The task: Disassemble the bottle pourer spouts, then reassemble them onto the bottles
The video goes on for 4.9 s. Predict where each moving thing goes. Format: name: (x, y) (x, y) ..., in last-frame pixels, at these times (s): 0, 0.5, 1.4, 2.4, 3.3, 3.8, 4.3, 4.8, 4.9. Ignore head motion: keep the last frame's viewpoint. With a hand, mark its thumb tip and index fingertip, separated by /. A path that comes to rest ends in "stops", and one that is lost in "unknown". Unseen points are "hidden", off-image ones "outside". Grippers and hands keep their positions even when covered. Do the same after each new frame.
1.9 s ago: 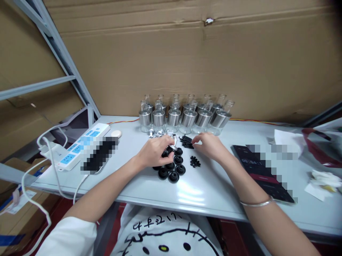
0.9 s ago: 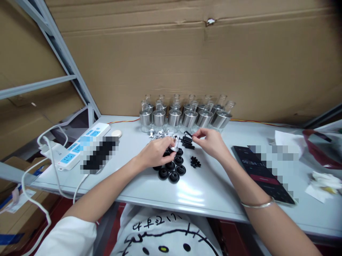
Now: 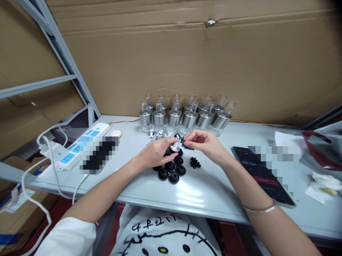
silver pourer spout with black stopper: (175, 146) (175, 145) (173, 144) (173, 148) (174, 150) (175, 151) (184, 143) (204, 140) (203, 140)
thin black spout cap piece: (179, 137) (179, 138) (179, 138) (179, 143) (179, 143) (180, 145) (189, 133) (204, 134) (204, 134)
left hand: (176, 153)/(178, 143) (173, 151)/(179, 129) (171, 151)/(179, 129) (168, 153)/(179, 136) (169, 156)/(182, 133) (170, 156)/(181, 139) (172, 146)/(172, 131) (148, 126)/(140, 117) (149, 126)/(141, 117)
right hand: (183, 144)/(189, 143) (181, 146)/(187, 145) (182, 148)/(188, 146) (181, 147)/(176, 147) (176, 149)/(174, 150) (181, 145)/(175, 149) (189, 133)/(186, 138) (201, 123)/(205, 140) (199, 124)/(204, 140)

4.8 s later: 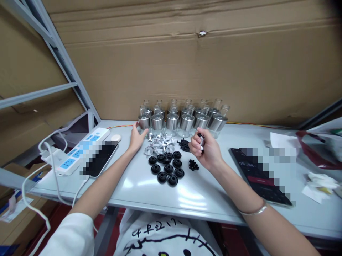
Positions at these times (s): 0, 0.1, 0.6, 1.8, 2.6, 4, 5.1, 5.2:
silver pourer spout with black stopper: (200, 142) (200, 143) (198, 142) hidden (195, 131) (183, 141) (152, 111) (135, 107)
thin black spout cap piece: (200, 137) (200, 137) (197, 136) hidden (210, 136) (194, 131) (152, 101) (134, 99)
glass bottle with steel sleeve: (144, 122) (144, 122) (142, 124) (150, 152) (163, 157) (163, 160) (144, 137) (137, 130)
left hand: (147, 130)/(139, 122) (148, 130)/(140, 122) (148, 130)/(139, 125) (155, 163)/(157, 150) (165, 174)/(168, 156) (170, 173)/(169, 157) (151, 139)/(148, 130) (143, 126)/(135, 122)

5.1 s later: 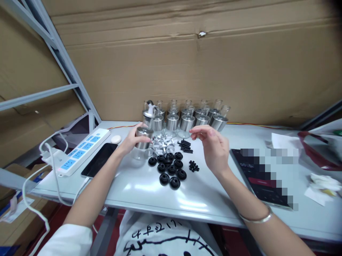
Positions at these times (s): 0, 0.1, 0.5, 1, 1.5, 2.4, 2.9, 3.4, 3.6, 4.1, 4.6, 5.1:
silver pourer spout with black stopper: (150, 112) (133, 109) (132, 111) (142, 106) stops
thin black spout cap piece: (150, 103) (133, 101) (131, 104) (141, 100) stops
glass bottle with steel sleeve: (143, 139) (135, 132) (135, 128) (142, 124) stops
silver pourer spout: hidden (148, 150) (148, 150) (148, 150) (148, 150) (149, 150) (150, 150) (168, 148) (175, 148) (176, 150) (177, 151) (178, 153)
left hand: (150, 140)/(147, 131) (142, 127)/(134, 123) (139, 126)/(131, 121) (142, 134)/(140, 126) (143, 135)/(142, 133) (144, 152)/(147, 148) (151, 154)/(148, 149) (169, 154)/(169, 147) (173, 159)/(173, 152) (175, 161)/(176, 152) stops
right hand: (206, 130)/(191, 133) (204, 130)/(190, 134) (203, 129)/(190, 132) (198, 128)/(188, 131) (194, 130)/(189, 132) (196, 128)/(191, 132) (191, 131)/(187, 134) (179, 141)/(179, 144) (176, 144)/(176, 146) (177, 143)/(178, 148) (179, 144)/(180, 149) (188, 158)/(193, 162)

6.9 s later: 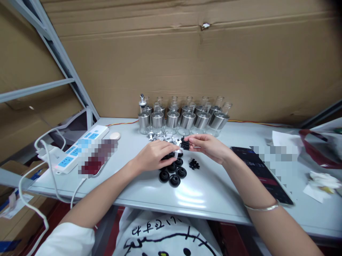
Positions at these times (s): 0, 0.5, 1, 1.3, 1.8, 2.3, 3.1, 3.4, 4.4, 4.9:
right hand: (187, 141)/(185, 141) (187, 139)/(189, 140) (187, 139)/(187, 137) (187, 137)/(186, 135) (185, 138)/(186, 135) (185, 138)/(185, 136) (185, 139)/(185, 138) (184, 140)/(184, 138) (185, 142)/(180, 136) (184, 144)/(182, 137)

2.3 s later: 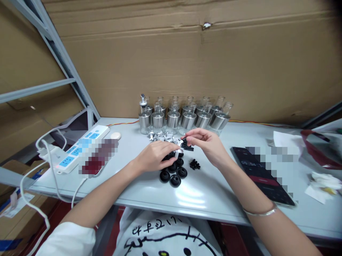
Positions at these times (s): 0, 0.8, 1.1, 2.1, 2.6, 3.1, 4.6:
silver pourer spout: (180, 150) (180, 150) (180, 150) (181, 148) (180, 149) (181, 149) (186, 143)
small black spout tip: (183, 139) (183, 139) (183, 139) (185, 141) (184, 143) (185, 144) (190, 135)
left hand: (176, 157)/(180, 149) (177, 158)/(181, 149) (177, 158)/(181, 150) (178, 160)/(182, 152) (176, 161)/(182, 154) (175, 161)/(181, 156) (171, 161)/(179, 150)
right hand: (186, 138)/(186, 136) (185, 139)/(186, 138) (185, 140)/(185, 138) (186, 142)/(181, 136) (185, 144)/(182, 137) (185, 145)/(185, 138) (185, 138)/(187, 143)

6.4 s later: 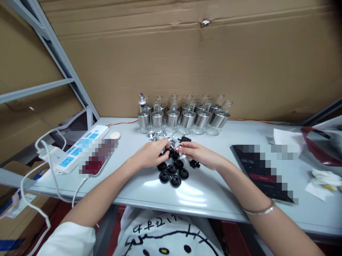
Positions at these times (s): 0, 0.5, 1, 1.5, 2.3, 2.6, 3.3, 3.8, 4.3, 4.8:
silver pourer spout: (181, 151) (186, 146) (185, 142) (191, 143) (189, 142) (188, 144) (189, 142) (190, 140) (185, 139) (181, 141)
small black spout tip: hidden (186, 136) (188, 133) (188, 133) (190, 132) (189, 133) (191, 131) (191, 131) hidden hidden
black round stopper: (171, 151) (172, 143) (169, 142) (176, 149) (178, 151) (178, 152) (178, 150) (179, 150) (178, 148) (177, 146)
left hand: (167, 152)/(168, 151) (170, 149)/(168, 149) (171, 148)/(164, 148) (170, 149)/(174, 148) (173, 154)/(175, 153) (172, 153)/(173, 153) (169, 150)/(176, 150) (173, 153)/(177, 152) (175, 154)/(175, 150) (174, 152)/(174, 150)
right hand: (175, 150)/(179, 152) (182, 138)/(181, 142) (183, 135)/(183, 138) (186, 136)/(184, 139) (185, 135)/(185, 139) (183, 135)/(184, 140) (185, 134)/(186, 138) (186, 132)/(186, 138) (185, 134)/(185, 137) (183, 136)/(183, 138)

